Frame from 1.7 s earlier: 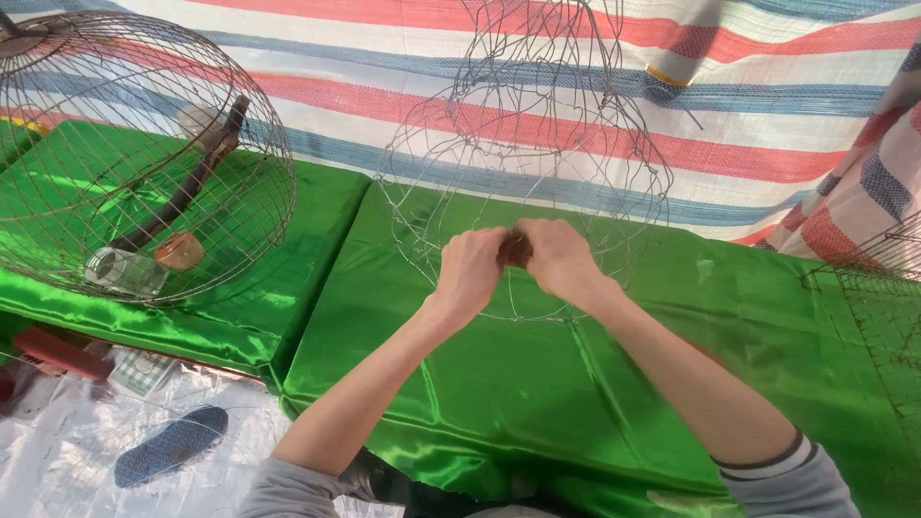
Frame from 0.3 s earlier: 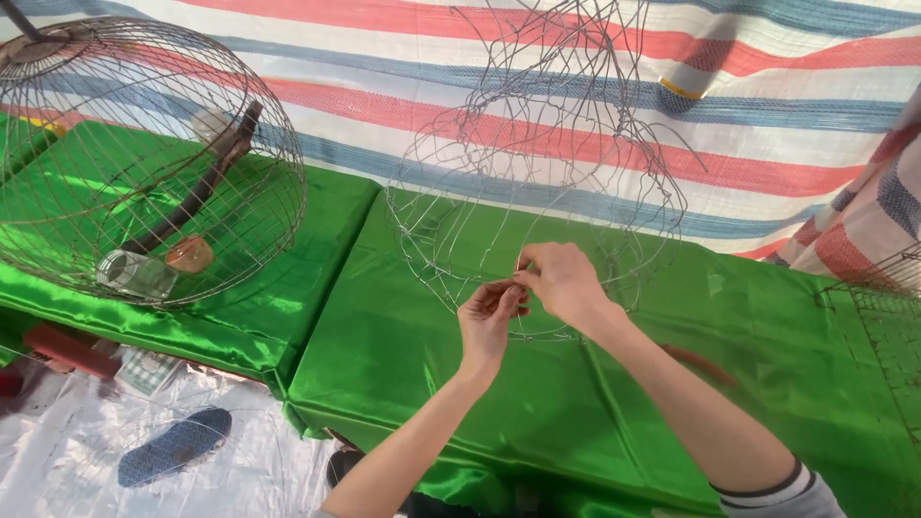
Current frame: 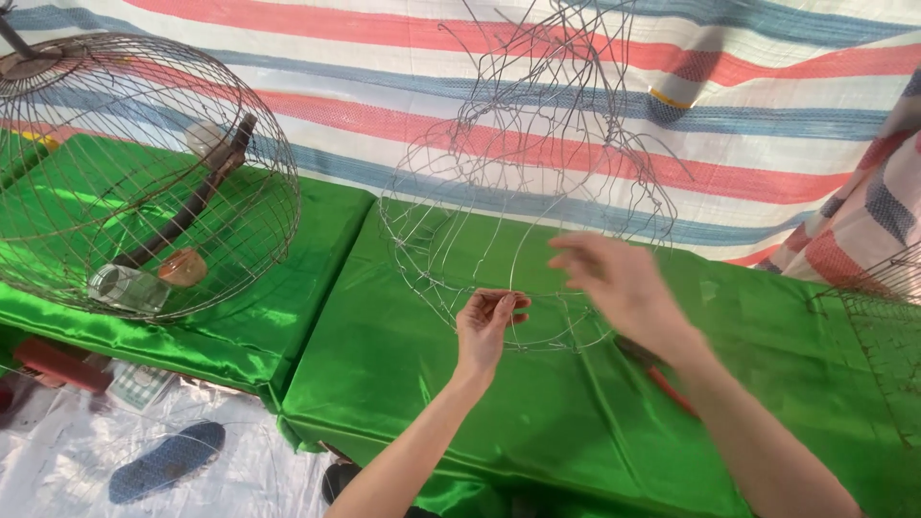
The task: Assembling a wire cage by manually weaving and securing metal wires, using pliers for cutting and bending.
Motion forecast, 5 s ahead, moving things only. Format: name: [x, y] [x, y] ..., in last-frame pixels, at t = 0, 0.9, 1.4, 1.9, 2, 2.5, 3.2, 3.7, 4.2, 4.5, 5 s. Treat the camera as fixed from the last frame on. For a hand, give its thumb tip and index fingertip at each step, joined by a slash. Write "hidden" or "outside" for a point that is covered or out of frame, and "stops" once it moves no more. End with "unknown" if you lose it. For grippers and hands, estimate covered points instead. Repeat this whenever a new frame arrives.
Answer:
unfinished silver wire cage: [530, 187] [533, 188] [530, 187] [529, 187] [530, 188] [532, 185] [524, 227] [527, 233] stops
thin silver wire strand: [527, 233] [541, 222] [537, 219] [539, 220] [540, 221] [548, 212] [556, 248] stops
left hand: [513, 297]/[515, 295] [516, 301]/[514, 299] [517, 301]/[512, 293] [516, 303]/[512, 295] [516, 303]/[512, 295] [514, 299]/[516, 298] [496, 352]/[496, 344] stops
right hand: [572, 267]/[553, 246] [619, 235]/[613, 191] [697, 248]/[687, 231] [690, 256]/[679, 243] [692, 254]/[680, 244] [655, 157]/[656, 152] [652, 244]/[641, 215] [733, 221]/[732, 204] [719, 230]/[697, 222] [760, 226]/[742, 218] [656, 361]/[619, 344]

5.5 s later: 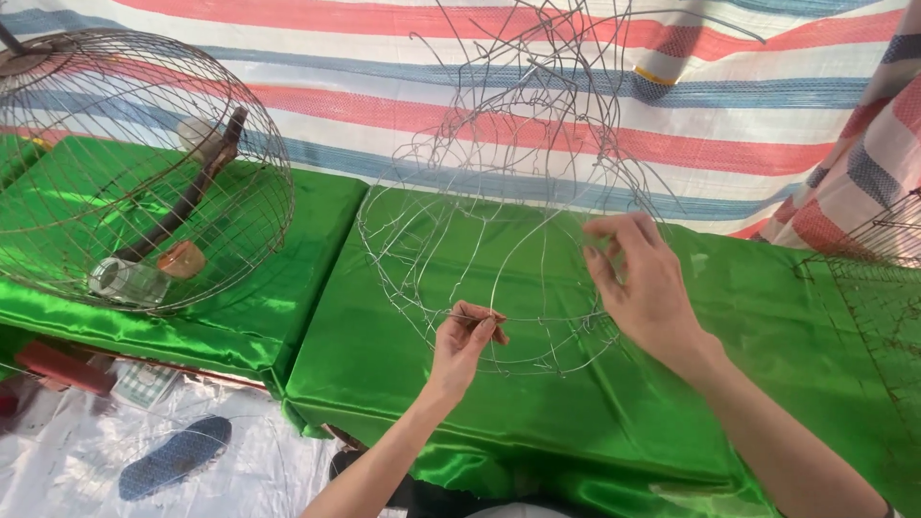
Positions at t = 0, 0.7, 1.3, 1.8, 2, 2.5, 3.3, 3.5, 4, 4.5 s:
thin silver wire strand: [541, 226] [538, 229] [542, 230] [548, 225] [548, 225] [546, 220] [568, 210] [570, 209] [558, 215] [546, 235]
right hand: [592, 254]/[585, 234] [551, 350]/[553, 317] [546, 333]/[552, 324] [548, 334]/[554, 325] [552, 307]/[552, 305] [540, 282]/[526, 261] [679, 129]/[650, 131] [656, 171]/[625, 171] [659, 160]/[613, 179] [676, 231]/[644, 229]

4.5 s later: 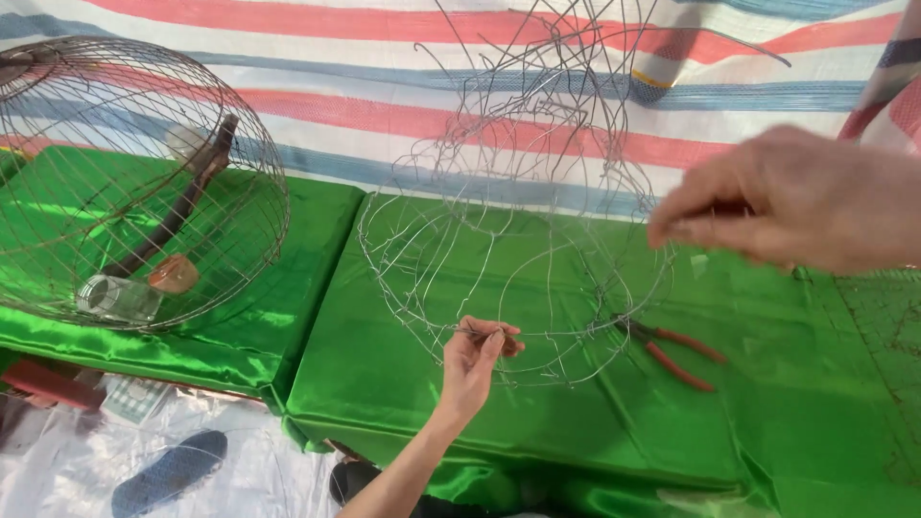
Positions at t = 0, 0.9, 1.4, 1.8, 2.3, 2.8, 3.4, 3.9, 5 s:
thin silver wire strand: [554, 249] [523, 232] [523, 217] [527, 213] [514, 223] [504, 220] [520, 223] stops
left hand: [499, 340]/[501, 336] [494, 320]/[491, 321] [499, 305]/[494, 308] [503, 308]/[499, 310] [501, 311]/[500, 313] [506, 311]/[504, 312] [506, 308]/[504, 309] [507, 310]/[503, 311] [509, 303]/[509, 303]
right hand: [691, 248]/[657, 245] [522, 331]/[524, 347] [537, 297]/[528, 297] [562, 299]/[552, 284] [525, 299]/[523, 306] [524, 301]/[528, 292] [521, 297]/[532, 284] [532, 377]/[534, 351] [528, 374]/[527, 375]

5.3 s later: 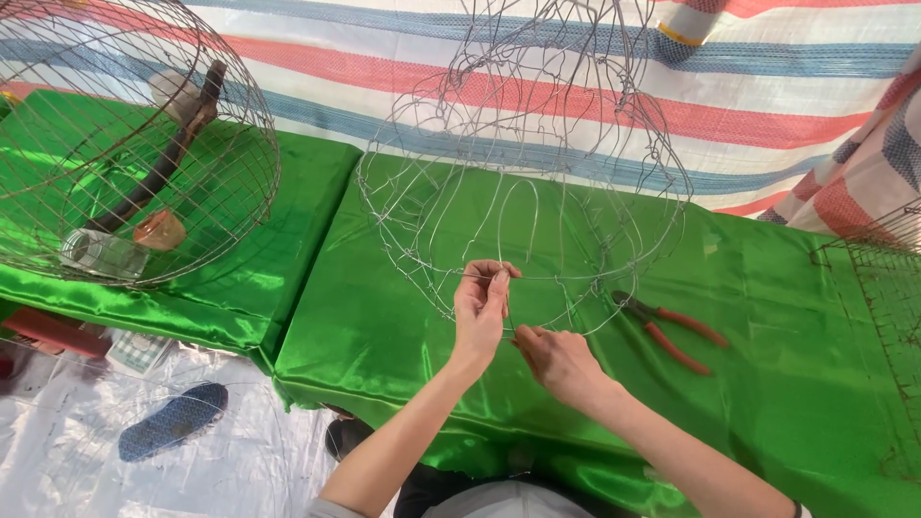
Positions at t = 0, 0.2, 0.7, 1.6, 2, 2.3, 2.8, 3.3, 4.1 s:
unfinished silver wire cage: [528, 167] [526, 162] [529, 154] [529, 116] stops
thin silver wire strand: [522, 183] [519, 180] [532, 177] [538, 227] [540, 225] [542, 221] [535, 227] stops
left hand: [503, 273]/[504, 275] [505, 265]/[505, 267] [513, 261]/[513, 260] [500, 262]/[516, 256] [509, 256]/[516, 251] [498, 246]/[514, 255] [485, 239]/[509, 254] stops
right hand: [523, 344]/[525, 348] [525, 338]/[525, 342] [523, 332]/[523, 328] [547, 222]/[554, 243] [548, 210]/[559, 229] stops

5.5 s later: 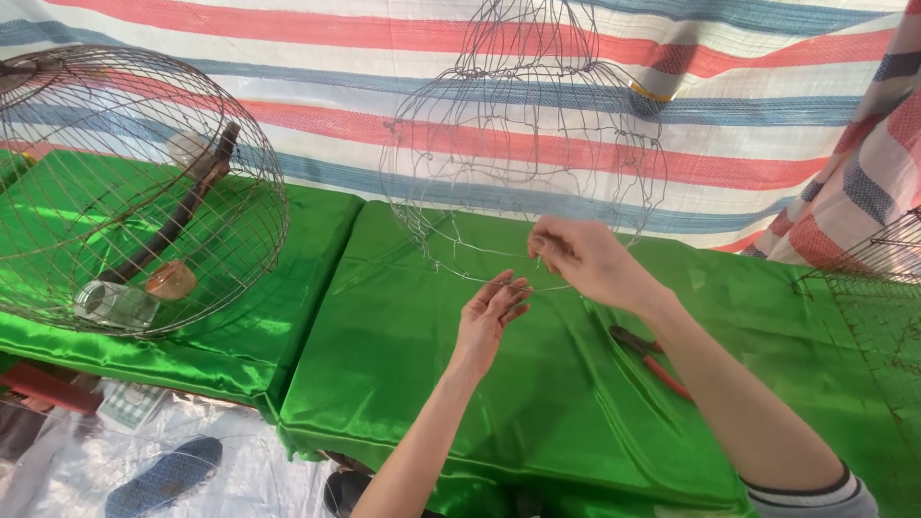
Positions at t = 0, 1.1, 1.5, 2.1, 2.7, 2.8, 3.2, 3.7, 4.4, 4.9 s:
thin silver wire strand: [530, 252] [508, 238] [546, 354] [568, 383] [554, 363] [541, 366] [524, 351] [522, 356] [520, 357] [503, 357]
left hand: [507, 291]/[510, 273] [524, 251]/[539, 280] [511, 252]/[530, 282] [509, 249]/[524, 272] [502, 242]/[524, 270] [504, 242]/[524, 271] [499, 243]/[520, 275] [503, 240]/[523, 268] [516, 252]/[519, 259] [491, 266]/[497, 270]
right hand: [540, 246]/[529, 253] [545, 265]/[534, 280] [540, 301]/[543, 292] [552, 307]/[540, 307] [540, 292]/[528, 298] [537, 295]/[522, 302] [515, 293]/[511, 296] [547, 298]/[541, 279] [522, 258]/[524, 257] [521, 260]/[521, 262]

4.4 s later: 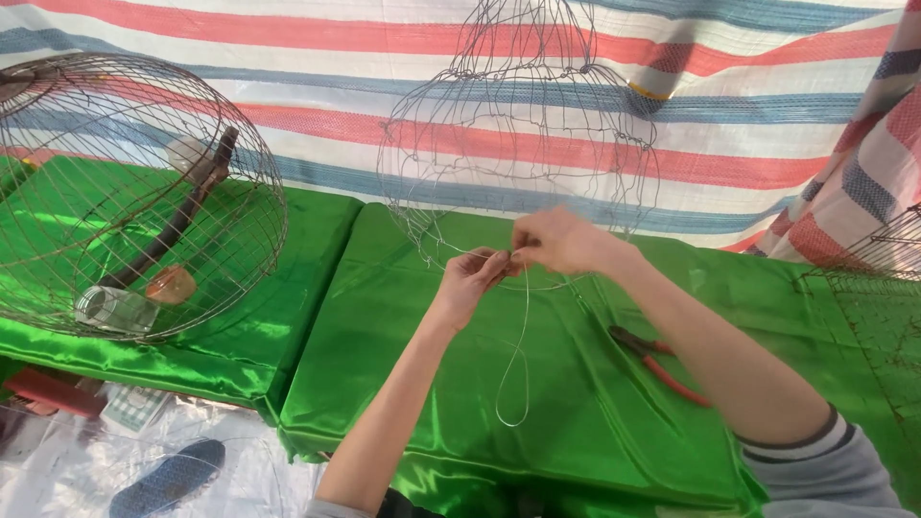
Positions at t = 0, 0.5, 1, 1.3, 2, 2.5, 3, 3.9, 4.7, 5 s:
unfinished silver wire cage: [521, 155] [519, 153] [520, 155] [522, 155] [524, 152] [527, 154] [527, 152] [527, 152] [532, 149] [538, 150]
thin silver wire strand: [518, 357] [501, 358] [503, 360] [509, 361] [517, 371] [541, 390] [547, 376] [567, 379] [571, 388] [578, 392]
left hand: [513, 252]/[517, 259] [488, 266]/[494, 270] [512, 273]/[509, 265] [514, 265]/[513, 272] [517, 262]/[508, 272] [521, 261]/[518, 270] [529, 269]/[530, 272] [532, 259]/[532, 265] [542, 272]/[535, 271] [544, 269]/[544, 258]
right hand: [519, 258]/[521, 257] [518, 260]/[519, 262] [523, 258]/[522, 266] [526, 256]/[521, 262] [525, 300]/[507, 309] [529, 299]/[518, 302] [535, 287]/[523, 287] [547, 282]/[549, 276] [565, 264]/[543, 302] [569, 272]/[550, 307]

